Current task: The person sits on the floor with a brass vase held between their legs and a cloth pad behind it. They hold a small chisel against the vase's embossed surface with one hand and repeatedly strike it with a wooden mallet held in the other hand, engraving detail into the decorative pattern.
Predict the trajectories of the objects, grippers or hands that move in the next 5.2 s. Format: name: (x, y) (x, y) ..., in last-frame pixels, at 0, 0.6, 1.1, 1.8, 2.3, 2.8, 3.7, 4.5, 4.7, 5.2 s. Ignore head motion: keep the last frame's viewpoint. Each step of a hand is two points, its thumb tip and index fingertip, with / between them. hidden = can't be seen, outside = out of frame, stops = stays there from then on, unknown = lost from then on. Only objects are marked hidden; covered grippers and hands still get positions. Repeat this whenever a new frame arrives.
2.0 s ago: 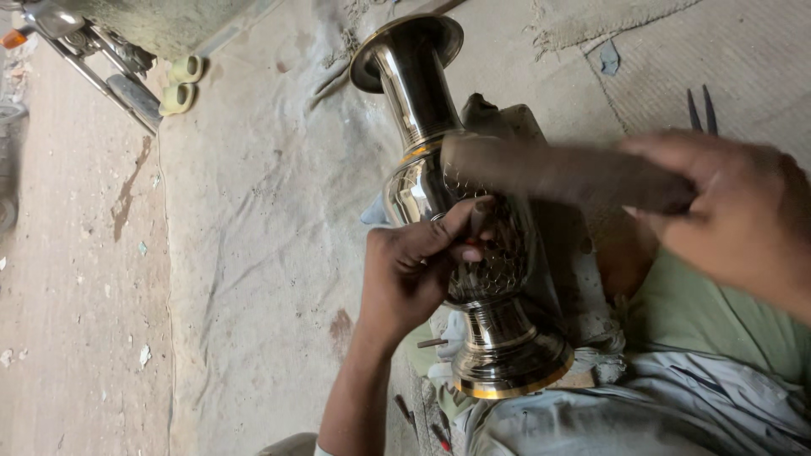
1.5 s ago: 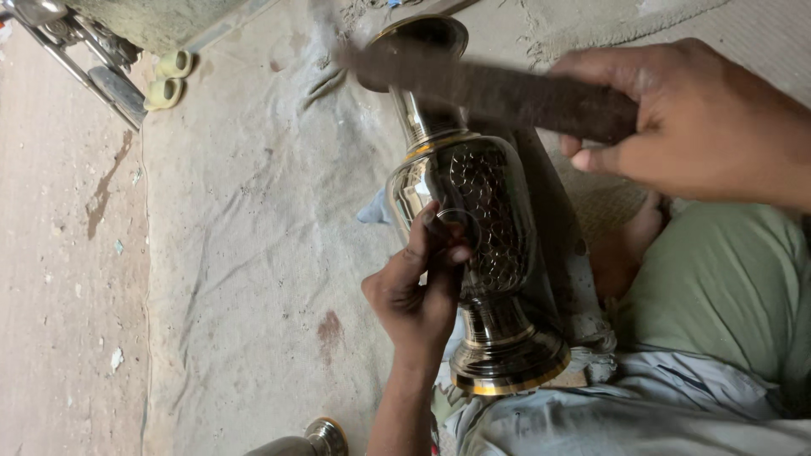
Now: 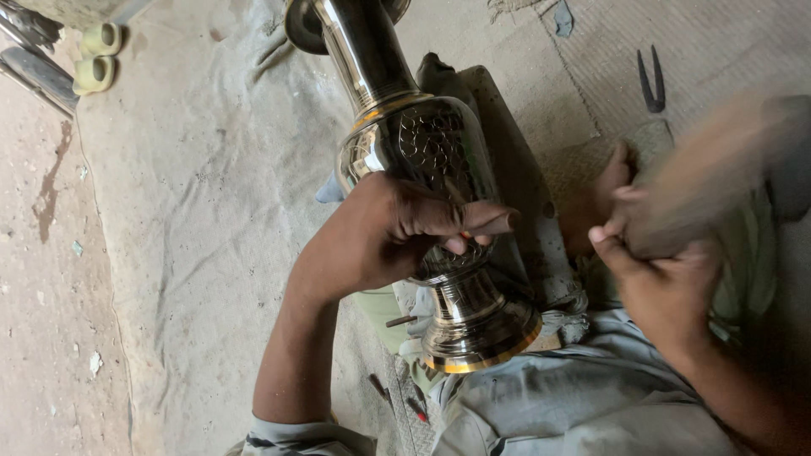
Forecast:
wooden mallet stick: (703, 177) (601, 112) (483, 136) (623, 78) (708, 191) (568, 201) (458, 201) (642, 115) (724, 139) (544, 221)
small chisel with red band: (485, 228) (446, 212) (406, 233) (431, 218) (484, 243) (444, 241) (403, 266) (437, 243) (464, 247) hidden
left hand: (428, 249)/(497, 210) (425, 232)/(439, 184) (414, 239)/(398, 207) (430, 231)/(426, 184) (450, 261)/(494, 221) (418, 253)/(450, 214) (402, 259)/(378, 245) (421, 255)/(433, 218) (447, 263)/(462, 226) (439, 253)/(454, 247)
right hand: (600, 228)/(621, 205) (598, 156)/(592, 103) (606, 146)/(523, 82) (614, 132)/(599, 67) (621, 223)/(644, 190) (631, 207)/(612, 171) (610, 177)/(509, 134) (600, 160)/(581, 117) (639, 200)/(606, 165) (619, 217)/(595, 193)

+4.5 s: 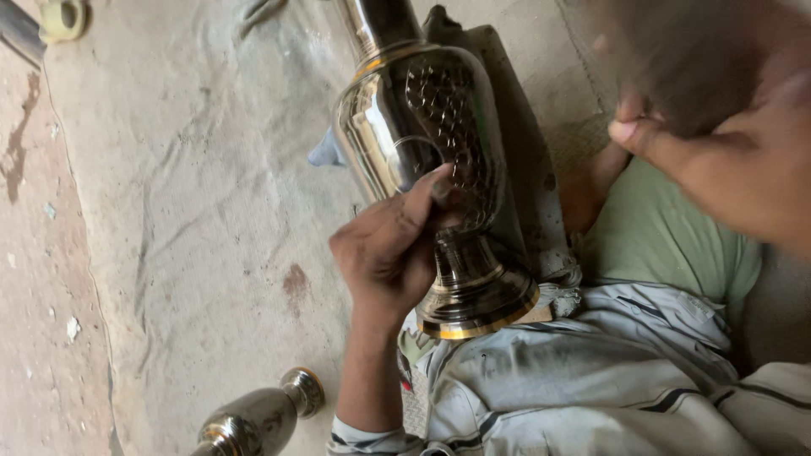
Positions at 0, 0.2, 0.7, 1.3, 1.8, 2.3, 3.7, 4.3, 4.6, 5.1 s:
wooden mallet stick: (678, 63) (758, 98) (555, 186) (501, 184) (561, 113) (555, 166) (552, 122) (527, 147) (563, 232) (532, 150)
small chisel with red band: (442, 203) (471, 208) hidden hidden (419, 224) (430, 235) (421, 235) (414, 235) (406, 232) (392, 227)
left hand: (423, 217)/(440, 173) (451, 226)/(471, 183) (442, 215)/(461, 206) (393, 236)/(387, 224) (413, 222)/(417, 193) (429, 223)/(449, 204) (417, 229)/(421, 212) (415, 232)/(408, 221) (434, 237)/(430, 214) (414, 228)/(378, 201)
right hand: (625, 116)/(609, 65) (657, 166)/(627, 126) (635, 184)/(613, 156) (640, 166)/(554, 127) (648, 121)/(612, 74) (635, 154)/(604, 102) (692, 172)/(640, 124) (690, 178)/(676, 123) (656, 221)/(638, 164) (605, 170)/(590, 119)

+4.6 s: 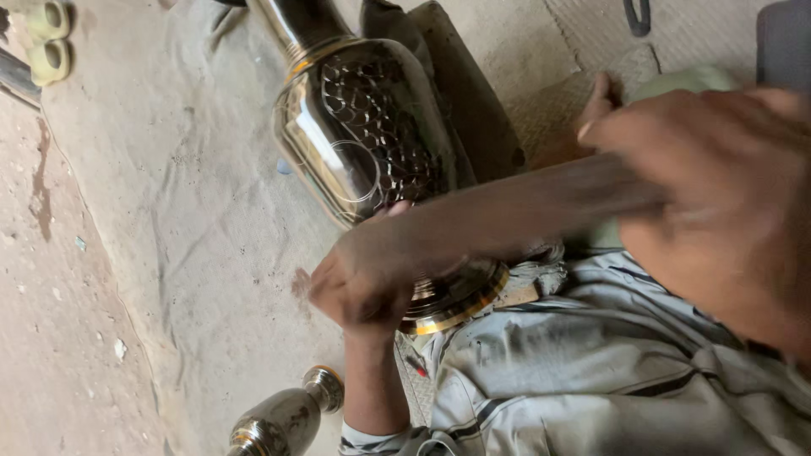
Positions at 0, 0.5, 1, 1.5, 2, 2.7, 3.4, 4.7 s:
wooden mallet stick: (520, 213) (490, 130) (456, 160) (599, 143) (733, 196) (598, 195) (586, 133) (573, 131)
small chisel with red band: (370, 232) (356, 228) (380, 228) (409, 228) (453, 238) (455, 222) (420, 215) (418, 197)
left hand: (400, 233)/(387, 212) (382, 226)/(334, 206) (383, 228)/(377, 231) (401, 237)/(403, 213) (414, 250)/(457, 230) (404, 236)/(448, 221) (396, 224)/(426, 213) (392, 213)/(428, 170)
right hand: (615, 189)/(581, 133) (565, 140)/(540, 90) (544, 81)/(512, 51) (673, 127)/(660, 94) (636, 172)/(647, 178) (611, 173)/(621, 157) (636, 119)/(654, 79) (636, 126)/(629, 111)

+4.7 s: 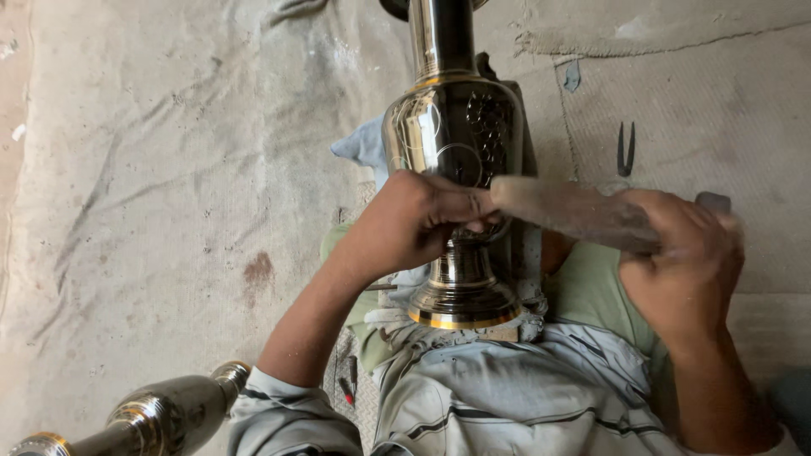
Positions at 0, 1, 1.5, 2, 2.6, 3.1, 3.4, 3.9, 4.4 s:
wooden mallet stick: (589, 215) (573, 148) (514, 132) (575, 101) (755, 148) (749, 178) (577, 187) (596, 190) (550, 121)
small chisel with red band: (482, 217) (432, 179) (423, 212) (459, 193) (492, 210) (493, 212) (501, 193) (493, 197) (427, 182)
left hand: (448, 221)/(505, 199) (445, 195)/(421, 150) (434, 202)/(419, 172) (465, 211)/(465, 165) (452, 231)/(493, 194) (464, 235)/(493, 202) (448, 209)/(513, 176) (451, 205)/(490, 197) (442, 194)/(419, 152)
right hand: (630, 228)/(634, 216) (586, 195)/(605, 139) (569, 117)/(529, 74) (610, 126)/(583, 89) (640, 173)/(643, 170) (623, 205)/(644, 186) (594, 223)/(600, 190) (620, 192)/(628, 183) (650, 125)/(609, 107)

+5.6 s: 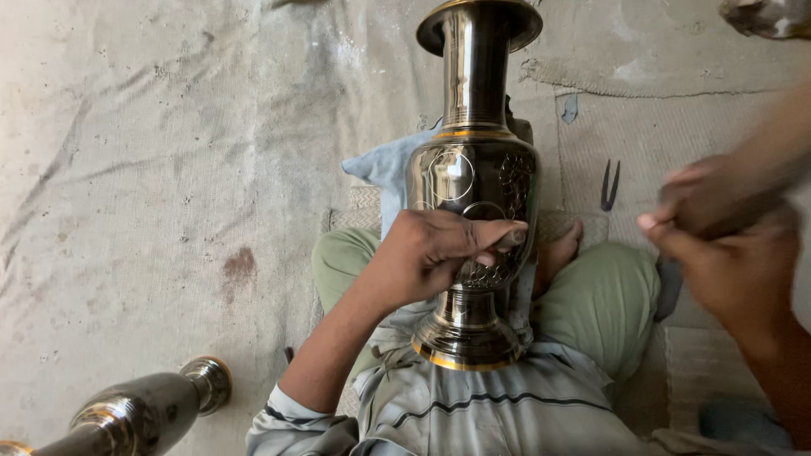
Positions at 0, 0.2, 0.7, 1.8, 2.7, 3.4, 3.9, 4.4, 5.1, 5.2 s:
wooden mallet stick: (754, 177) (745, 218) (725, 231) (643, 48) (657, 122) (572, 235) (560, 228) (654, 315) (637, 228) (612, 247)
small chisel with red band: (503, 244) (509, 250) (526, 246) (451, 211) (472, 214) (492, 222) (482, 239) (516, 272) (513, 240) (516, 245)
left hand: (476, 262)/(512, 225) (463, 262)/(514, 237) (475, 251)/(528, 248) (466, 227)/(446, 181) (470, 234)/(481, 197) (483, 247)/(507, 194) (478, 250)/(508, 227) (464, 271)/(537, 266) (467, 251)/(532, 220) (460, 252)/(536, 231)
right hand: (644, 222)/(657, 196) (644, 239)/(655, 223) (618, 253)/(627, 242) (631, 136)/(615, 86) (613, 195)/(626, 158) (570, 278)/(598, 242) (606, 250)/(605, 212) (594, 297)/(620, 287) (581, 264)/(596, 255) (594, 269)/(596, 247)

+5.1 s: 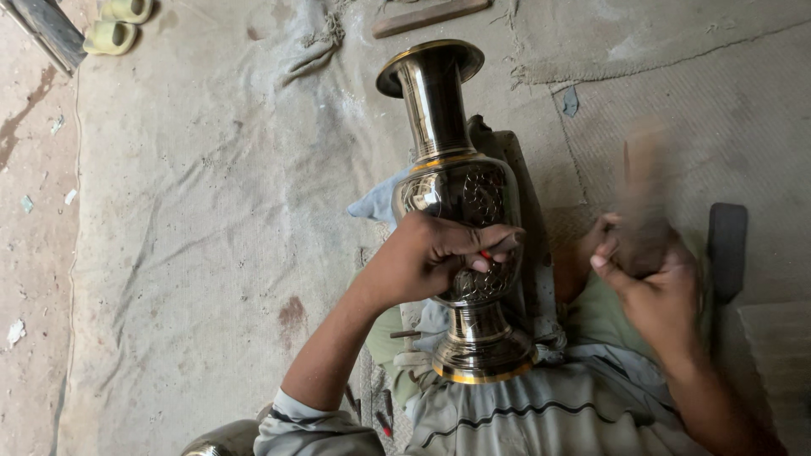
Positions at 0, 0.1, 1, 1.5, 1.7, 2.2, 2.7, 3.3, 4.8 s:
wooden mallet stick: (644, 209) (622, 233) (592, 141) (547, 173) (523, 201) (521, 206) (551, 182) (499, 60) (561, 212)
small chisel with red band: (498, 248) (502, 253) (449, 242) (362, 223) (361, 187) (360, 176) (414, 212) (435, 216) (485, 234)
left hand: (460, 267)/(510, 226) (453, 269)/(515, 236) (459, 257)/(449, 218) (382, 234)/(353, 208) (362, 187)/(347, 166) (363, 178)/(347, 158) (431, 229)/(390, 189) (450, 224)/(420, 193) (470, 237)/(503, 217)
right hand: (595, 257)/(606, 245) (610, 260)/(604, 237) (587, 196)/(560, 162) (560, 219)/(569, 176) (506, 265)/(525, 237) (505, 262)/(502, 226) (568, 231)/(582, 192) (561, 145)/(534, 100) (609, 223)/(602, 189)

